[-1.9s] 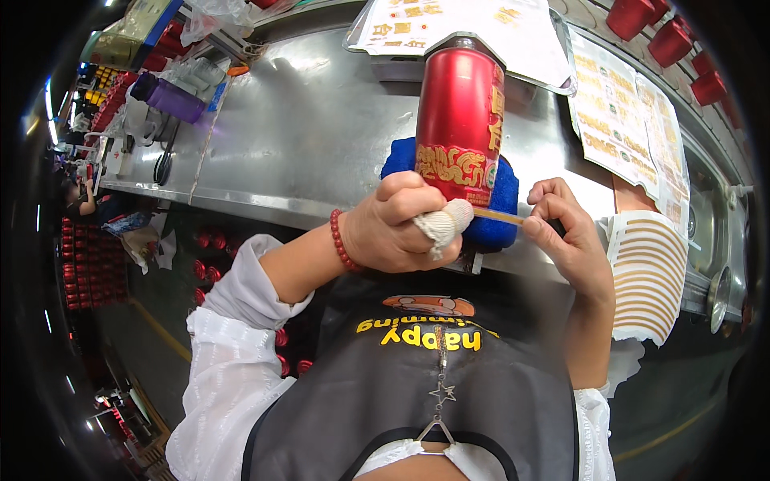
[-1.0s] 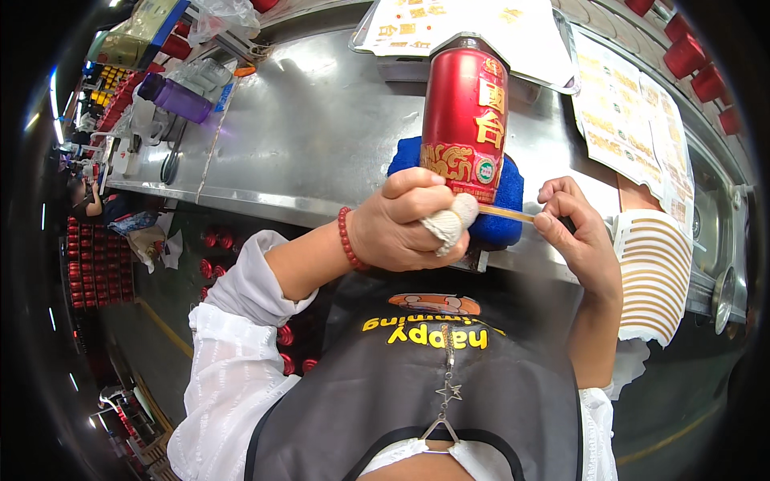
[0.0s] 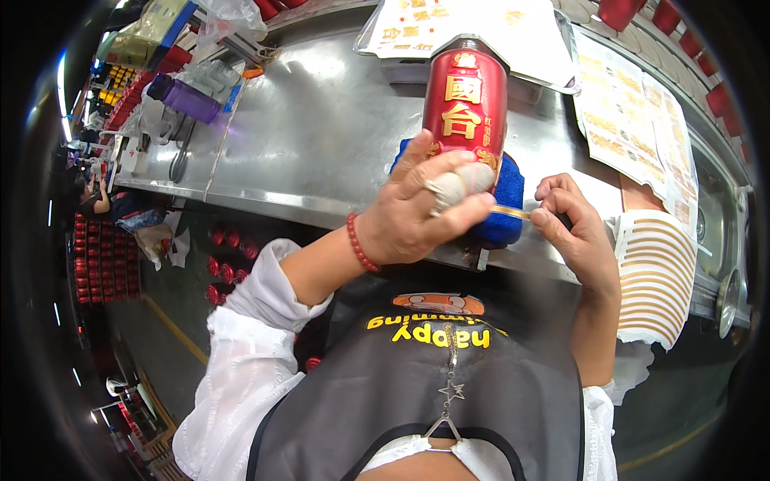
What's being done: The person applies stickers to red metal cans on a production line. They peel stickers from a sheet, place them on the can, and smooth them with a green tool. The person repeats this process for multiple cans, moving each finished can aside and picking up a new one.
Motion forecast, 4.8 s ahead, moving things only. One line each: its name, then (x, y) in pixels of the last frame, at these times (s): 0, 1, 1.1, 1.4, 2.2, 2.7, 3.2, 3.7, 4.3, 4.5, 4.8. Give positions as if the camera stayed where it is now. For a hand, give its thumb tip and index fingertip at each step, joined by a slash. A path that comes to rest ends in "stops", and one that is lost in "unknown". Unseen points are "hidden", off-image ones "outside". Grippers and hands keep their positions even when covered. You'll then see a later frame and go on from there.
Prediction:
thin gold strip sticker: (503, 210) (477, 206) (479, 205) (494, 209) (472, 206) (476, 207) (505, 211) (473, 206) (461, 202) (468, 204) (490, 208)
left hand: (465, 215)/(474, 214) (442, 206)/(449, 195) (438, 212)/(446, 205) (454, 227)/(469, 230) (430, 209)/(429, 187) (429, 218)/(436, 207) (463, 223)/(485, 220) (437, 215)/(435, 199) (449, 203)/(443, 171) (431, 208)/(438, 204) (458, 220)/(476, 226)
right hand: (531, 219)/(548, 226) (520, 213)/(538, 222) (521, 212)/(539, 222) (521, 214)/(539, 221) (518, 219)/(535, 223) (532, 227)/(553, 233) (522, 210)/(538, 220) (515, 212)/(531, 221) (499, 208)/(517, 217) stops

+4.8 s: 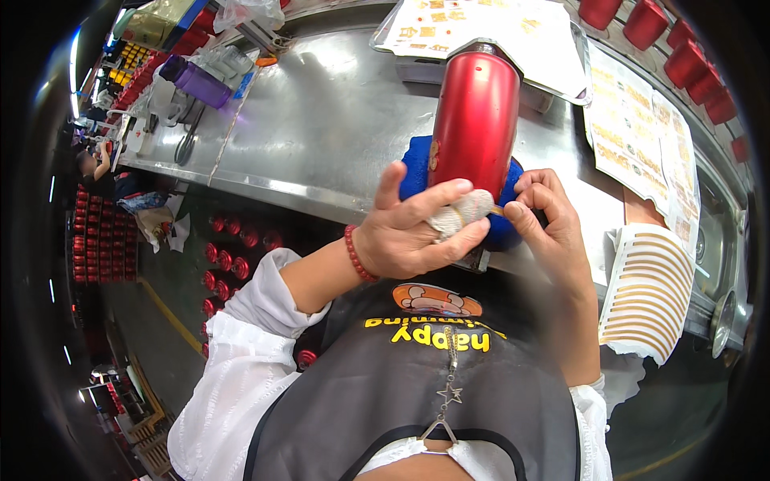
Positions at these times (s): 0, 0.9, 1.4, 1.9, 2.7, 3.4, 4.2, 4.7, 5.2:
thin gold strip sticker: (497, 210) (475, 204) (478, 206) (477, 206) (473, 203) (472, 202) (481, 204) (487, 205) (464, 199)
green scraper: hidden hidden hidden hidden hidden hidden hidden (545, 216) (501, 214)
left hand: (465, 219)/(483, 227) (470, 197)/(434, 120) (477, 195)/(437, 117) (476, 194)/(438, 115) (464, 187)/(437, 114) (455, 191)/(434, 120) (470, 228)/(495, 226) (441, 212)/(463, 203) (467, 201)/(466, 145)
right hand: (505, 208)/(521, 218) (490, 218)/(506, 215) stops

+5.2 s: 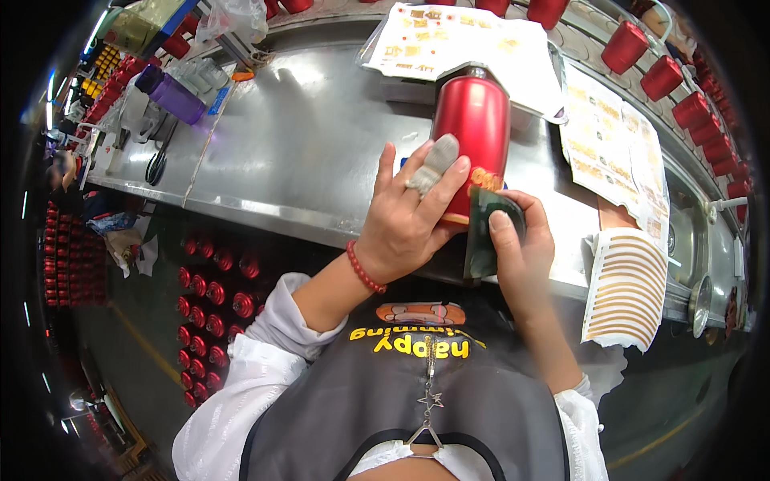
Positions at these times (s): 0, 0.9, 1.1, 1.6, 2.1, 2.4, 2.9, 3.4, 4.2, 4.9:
red metal bottle with gold decals: (470, 144) (459, 146) (466, 146) (464, 143) (454, 154) (455, 152) (459, 152) (463, 152) (466, 139) (471, 151)
thin gold strip sticker: (455, 219) (443, 218) (451, 219) (465, 225) (446, 232) (446, 231) (450, 229) (454, 227) (459, 225) (463, 224)
green scraper: (491, 231) (491, 238) (494, 239) hidden hidden hidden hidden hidden (616, 182) hidden
small gold square-and-text sticker: hidden hidden hidden hidden (645, 235) (646, 232) (658, 236) (670, 193) (583, 147) (625, 145)
left hand: (455, 219)/(458, 167) (440, 219)/(419, 159) (438, 225)/(435, 184) (460, 225)/(485, 187) (441, 236)/(418, 168) (441, 238)/(418, 167) unknown
right hand: (494, 213)/(497, 196) (496, 222)/(499, 205) (497, 224)/(500, 207) (619, 217)/(610, 200) (665, 207)/(662, 219) (664, 212)/(664, 219) (664, 209)/(662, 217) (676, 200)/(679, 200) (599, 159)/(594, 153) (634, 140)/(638, 140)

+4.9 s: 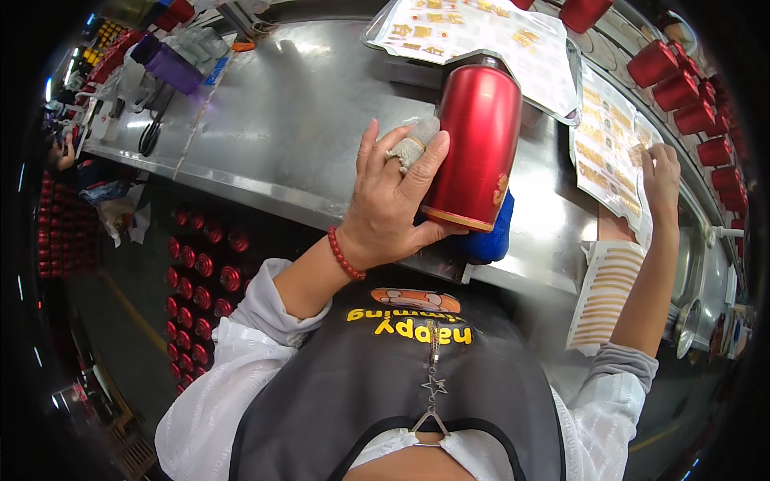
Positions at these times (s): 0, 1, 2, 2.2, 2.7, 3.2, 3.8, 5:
small gold square-and-text sticker: (634, 156) (547, 186) (538, 184) (503, 171) (488, 144) (478, 145) stops
left hand: (465, 230)/(444, 132) (459, 218)/(440, 138) (459, 228)/(479, 200) (459, 228)/(434, 127) (484, 143)/(441, 74) (479, 128)/(446, 72) (476, 134)/(442, 78) (482, 135)/(445, 73)
right hand: (645, 153)/(648, 154) (565, 187)/(574, 191) (557, 186)/(566, 186) (526, 167)/(539, 159) (502, 116)/(514, 111) (489, 165)/(498, 119) (483, 171)/(493, 121) (483, 173)/(491, 124)

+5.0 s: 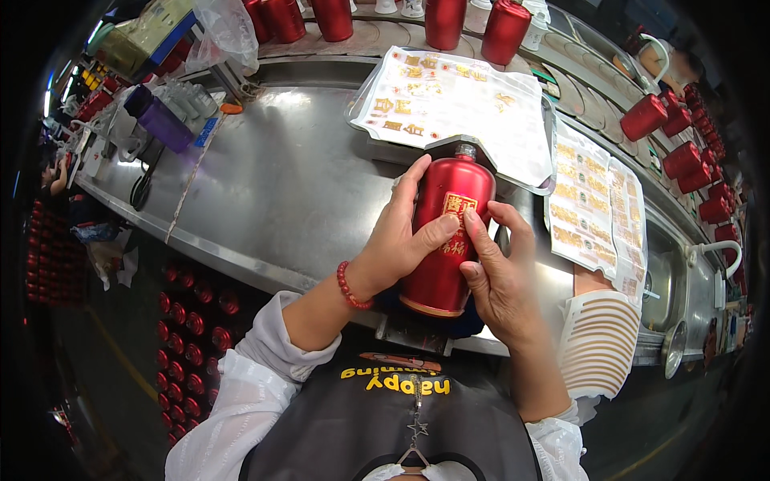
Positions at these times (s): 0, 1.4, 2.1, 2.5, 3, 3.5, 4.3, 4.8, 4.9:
red metal bottle with gold decals: (446, 234) (449, 234) (449, 235) (449, 233) (447, 237) (452, 234) (242, 317) (246, 383) (258, 375)
thin gold strip sticker: (431, 310) (432, 308) (435, 307) (431, 306) (431, 309) (433, 308) (307, 374) (276, 387) hidden
green scraper: hidden hidden (480, 212) (473, 271) (508, 281) (519, 181) hidden hidden hidden
small gold square-and-text sticker: (457, 222) (460, 221) (469, 240) (462, 221) (464, 233) (463, 223) (258, 315) (252, 375) (268, 370)
left hand: (461, 227)/(426, 158) (459, 197)/(438, 159) (446, 317)/(416, 214) (438, 319)/(410, 216) (462, 241)/(496, 205) (430, 199)/(445, 160) (170, 287)/(188, 272) (216, 376)/(210, 373) (236, 367)/(228, 365)
right hand: (461, 263)/(469, 213) (465, 266)/(471, 217) (475, 223)/(476, 209) (474, 286)/(478, 269) (505, 277)/(510, 269) (511, 187)/(507, 169) unknown

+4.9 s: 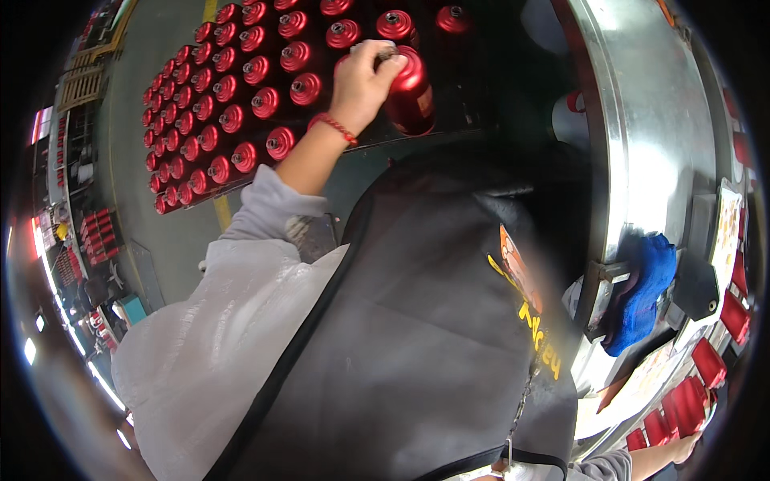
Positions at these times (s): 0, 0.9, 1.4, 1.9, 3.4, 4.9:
green scraper: hidden hidden (657, 341) hidden (687, 373) hidden
plain red metal bottle: hidden (667, 429) (661, 304) (677, 302) (693, 333) (687, 309)
large gold character sticker: hidden hidden hidden hidden (706, 345) (682, 378)
left hand: (404, 59)/(392, 45) (495, 60)/(489, 49) (705, 322)/(690, 308) (713, 301)/(696, 282) (716, 343)/(714, 344) (630, 304)/(688, 277)

